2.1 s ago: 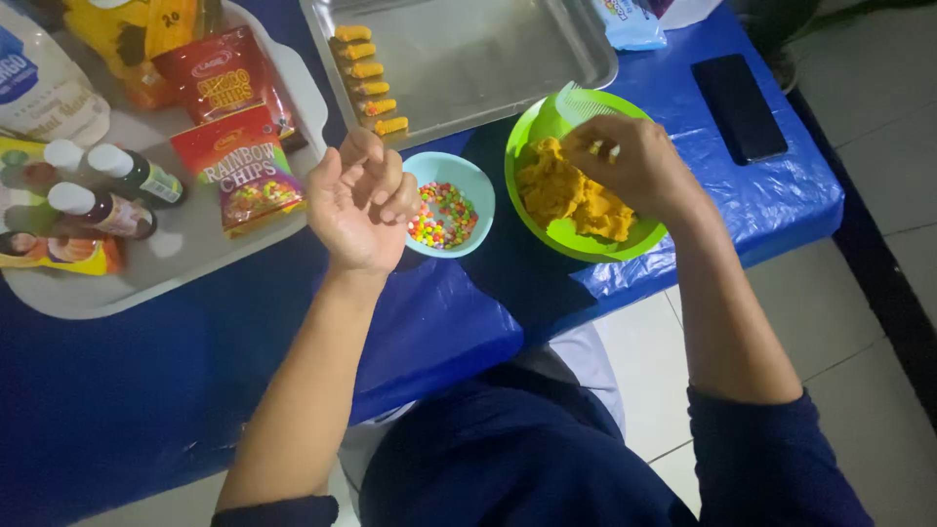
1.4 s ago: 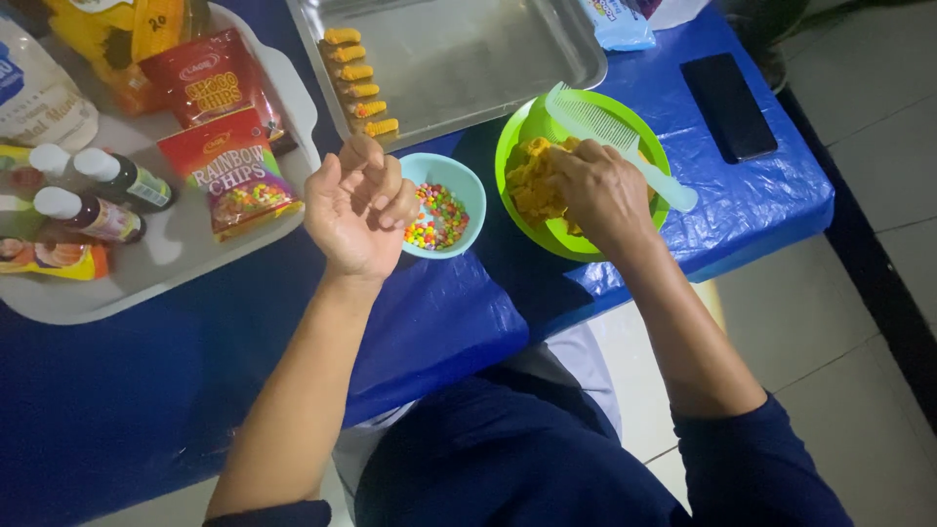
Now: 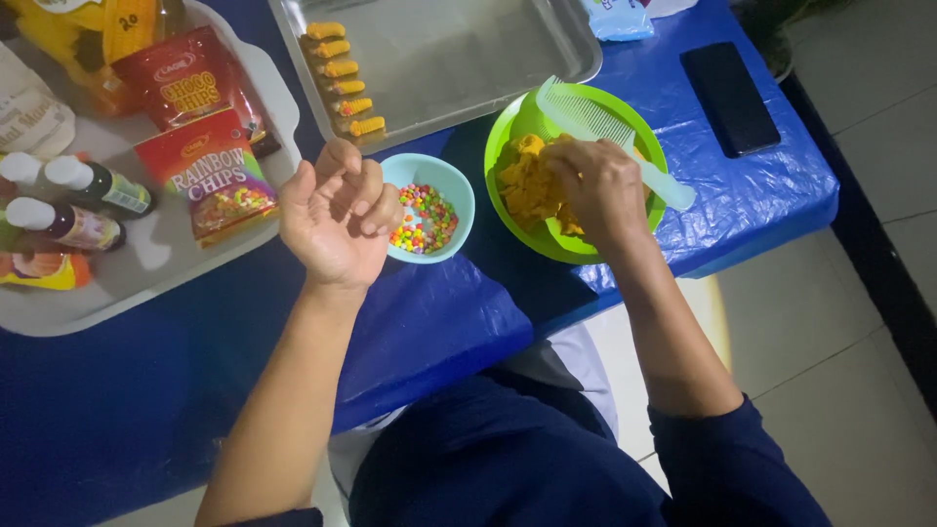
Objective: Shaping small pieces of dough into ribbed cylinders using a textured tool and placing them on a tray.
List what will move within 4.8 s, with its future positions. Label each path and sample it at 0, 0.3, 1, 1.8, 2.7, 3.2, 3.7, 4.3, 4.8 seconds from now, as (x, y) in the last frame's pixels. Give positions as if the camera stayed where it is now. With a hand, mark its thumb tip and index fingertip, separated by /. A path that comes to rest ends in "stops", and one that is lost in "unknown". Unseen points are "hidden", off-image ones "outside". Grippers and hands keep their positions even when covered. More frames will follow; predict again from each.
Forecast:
left hand: (306, 163)/(350, 171) (313, 166)/(354, 176) (332, 174)/(380, 175) (560, 104)/(624, 92) (546, 88)/(617, 84) (566, 99)/(625, 83) (575, 110)/(610, 79) (515, 89)/(596, 60) (547, 90)/(639, 83)
right hand: (549, 155)/(548, 155) (548, 170)/(555, 160) (571, 152)/(564, 137) (645, 205)/(607, 121) (722, 182)/(636, 73) (628, 170)/(577, 57) (635, 156)/(595, 23) (562, 245)/(517, 103) (696, 102)/outside

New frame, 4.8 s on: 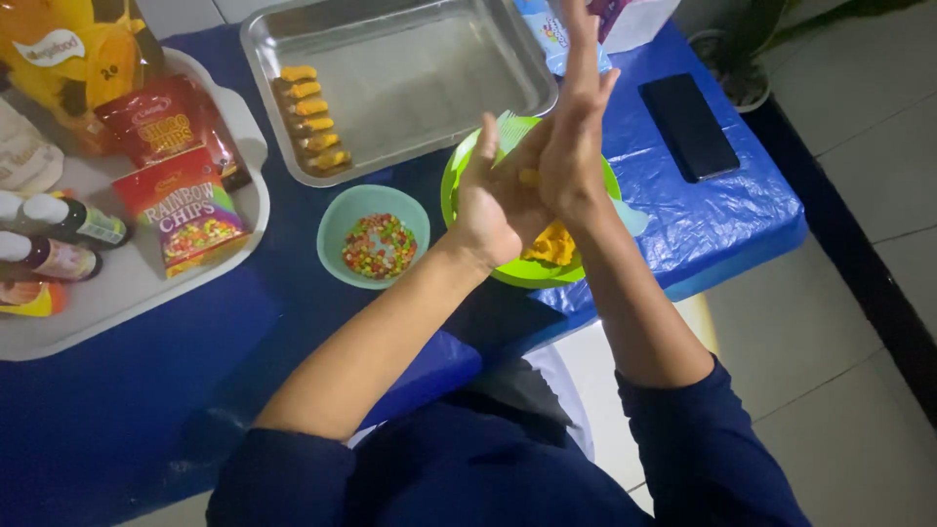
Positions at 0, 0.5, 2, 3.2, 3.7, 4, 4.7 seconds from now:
small orange dough piece: (529, 177) hidden (516, 179) hidden (568, 372) (568, 372) (580, 377)
left hand: (483, 118)/(569, 109) (511, 120)/(555, 96) (469, 112)/(546, 101) (442, 205)/(469, 155) (543, 316)/(541, 360) (602, 422)/(600, 434) (542, 300)/(559, 300)
right hand: (596, 126)/outside (557, 135)/(521, 30) (565, 106)/outside (550, 356)/(549, 352) (552, 390)/(550, 389) (564, 405)/(568, 401) (577, 380)/(577, 370)

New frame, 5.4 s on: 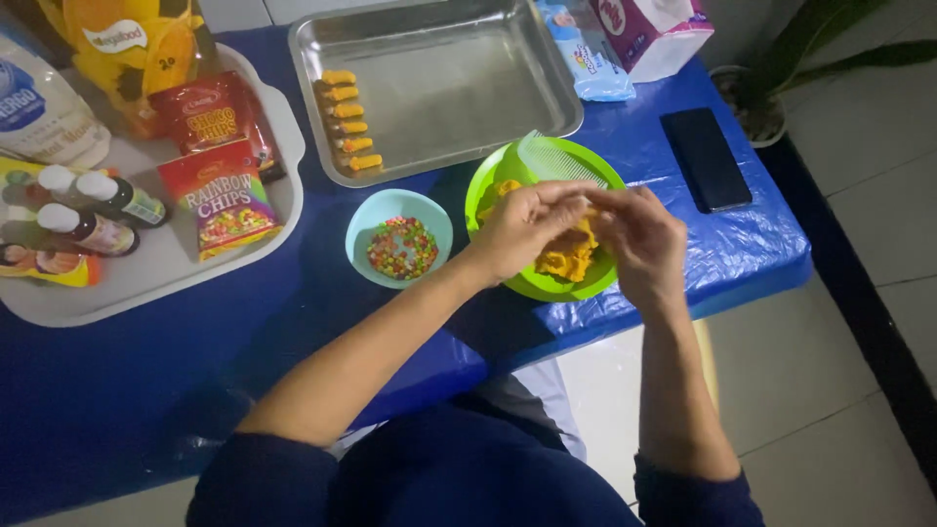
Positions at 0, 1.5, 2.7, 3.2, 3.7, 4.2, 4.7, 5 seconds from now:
small orange dough piece: (590, 209) hidden hidden hidden hidden hidden hidden (476, 162)
left hand: (591, 201)/(600, 186) (538, 161)/(535, 113) (537, 165)/(563, 137) (512, 129)/(516, 90) (453, 110)/(542, 87) (441, 246)/(417, 121) (455, 115)/(547, 101) (443, 92)/(515, 77)
right hand: (599, 209)/(597, 190) (516, 175)/(517, 160) (532, 156)/(530, 149) (514, 166)/(502, 60) (501, 176)/(505, 50) (506, 107)/(503, 8) (490, 124)/(484, 22) (491, 146)/(456, 27)

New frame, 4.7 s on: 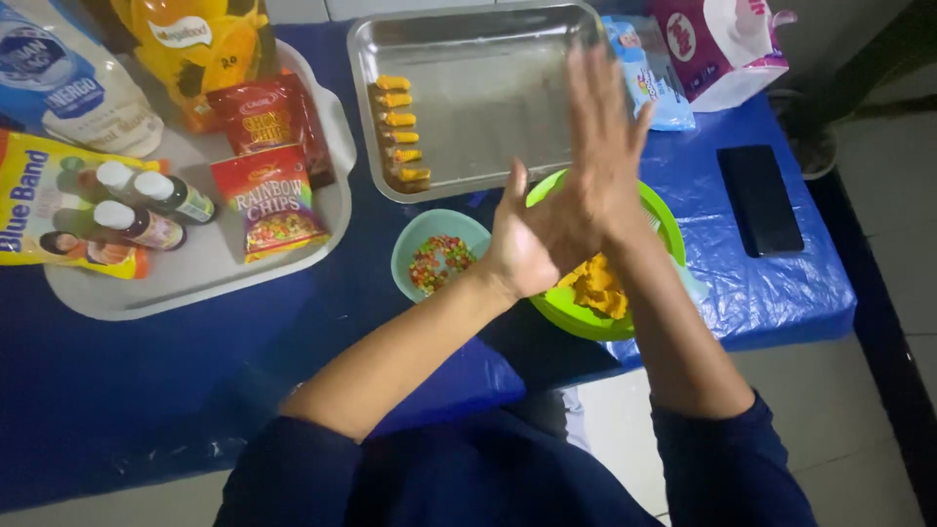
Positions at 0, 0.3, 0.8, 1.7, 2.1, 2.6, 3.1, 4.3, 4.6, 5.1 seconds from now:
pale blue plastic comb: (682, 275) (682, 275) (682, 275) (682, 275) (682, 275) (682, 275) (682, 275) (682, 275) (682, 275) (594, 218)
small orange dough piece: hidden (535, 210) (536, 206) (536, 199) (538, 196) (521, 202) (506, 208) (459, 231) (619, 188) (653, 173)
left hand: (516, 155)/(611, 148) (508, 135)/(587, 129) (537, 148)/(590, 148) (535, 139)/(591, 132) (547, 142)/(590, 117) (518, 200)/(546, 117) (495, 179)/(527, 150) (445, 197)/(474, 152) (444, 195)/(475, 156) (465, 207)/(496, 170)
right hand: (561, 182)/(562, 69) (562, 209)/(534, 75) (643, 211)/(603, 89) (563, 130)/(585, 20) (654, 201)/(606, 45) (501, 242)/(481, 107) (579, 145)/(572, 50) (458, 233)/(458, 223) (602, 188)/(604, 180) (648, 178)/(655, 169)

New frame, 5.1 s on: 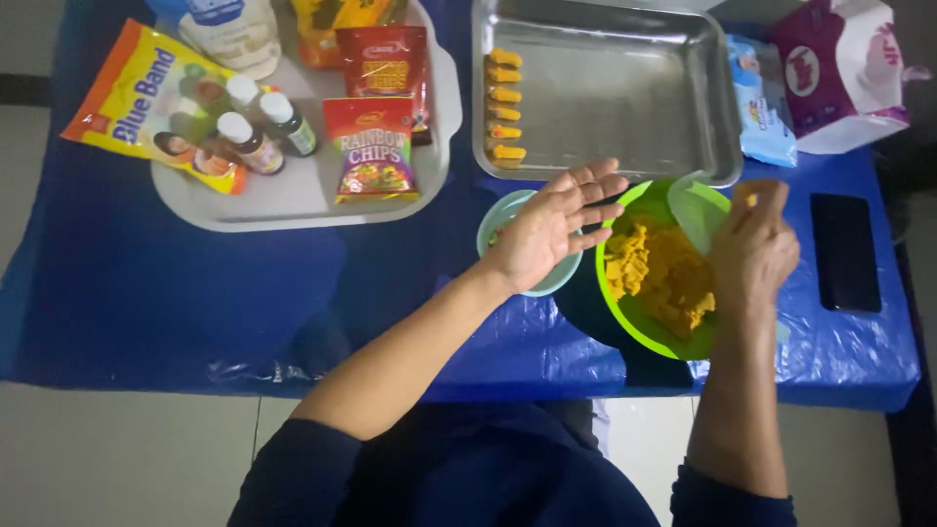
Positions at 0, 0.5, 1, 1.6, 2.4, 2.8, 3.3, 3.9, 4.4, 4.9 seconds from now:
pale blue plastic comb: (709, 227) (575, 209) (549, 191) (632, 251) (558, 206) (585, 223) (555, 204) (576, 222) (654, 217) (718, 238)
small orange dough piece: (751, 199) (607, 154) (551, 187) hidden hidden (566, 182) (557, 169) (586, 173) (681, 198) (741, 210)
left hand: (577, 190)/(609, 162) (525, 154)/(579, 139) (485, 153)/(549, 131) (511, 158)/(559, 170) (527, 177)/(581, 155) (517, 167)/(558, 155) (504, 162)/(551, 145) (523, 170)/(567, 157) (537, 173)/(577, 154) (504, 147)/(535, 124)
right hand: (744, 203)/(754, 196) (596, 159)/(599, 146) (548, 196)/(556, 182) (525, 194)/(546, 119) (574, 152)/(608, 80) (613, 135)/(602, 82) (558, 192)/(560, 168) (590, 185)/(591, 174) (688, 218)/(678, 209) (751, 217)/(747, 217)

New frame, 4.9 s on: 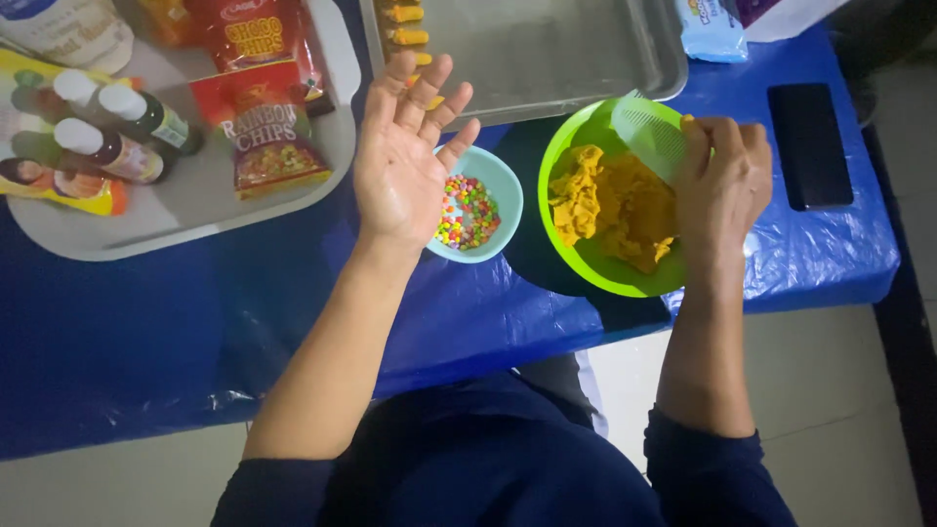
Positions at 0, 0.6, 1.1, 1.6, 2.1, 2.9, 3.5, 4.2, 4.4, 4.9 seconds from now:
pale blue plastic comb: (666, 158) (679, 172) stops
small orange dough piece: (687, 122) (478, 166) (473, 168) (464, 167) (402, 131) (345, 123) (340, 124) (351, 128) (375, 132) (377, 130)
left hand: (383, 97)/(416, 62) (466, 134)/(526, 100) (461, 132)/(515, 97) (453, 132)/(505, 89) (380, 92)/(414, 62) (308, 87)/(338, 54) (299, 93)/(324, 57) (313, 92)/(345, 64) (341, 97)/(374, 63) (344, 96)/(378, 59)
right hand: (698, 128)/(694, 129) (489, 168)/(491, 155) (486, 180)/(489, 165) (482, 179)/(488, 170) (510, 171)/(514, 165) (432, 220)/(438, 215) (452, 203)/(444, 210) (428, 219)/(440, 216) (432, 210)/(452, 215) (434, 214)/(449, 214)

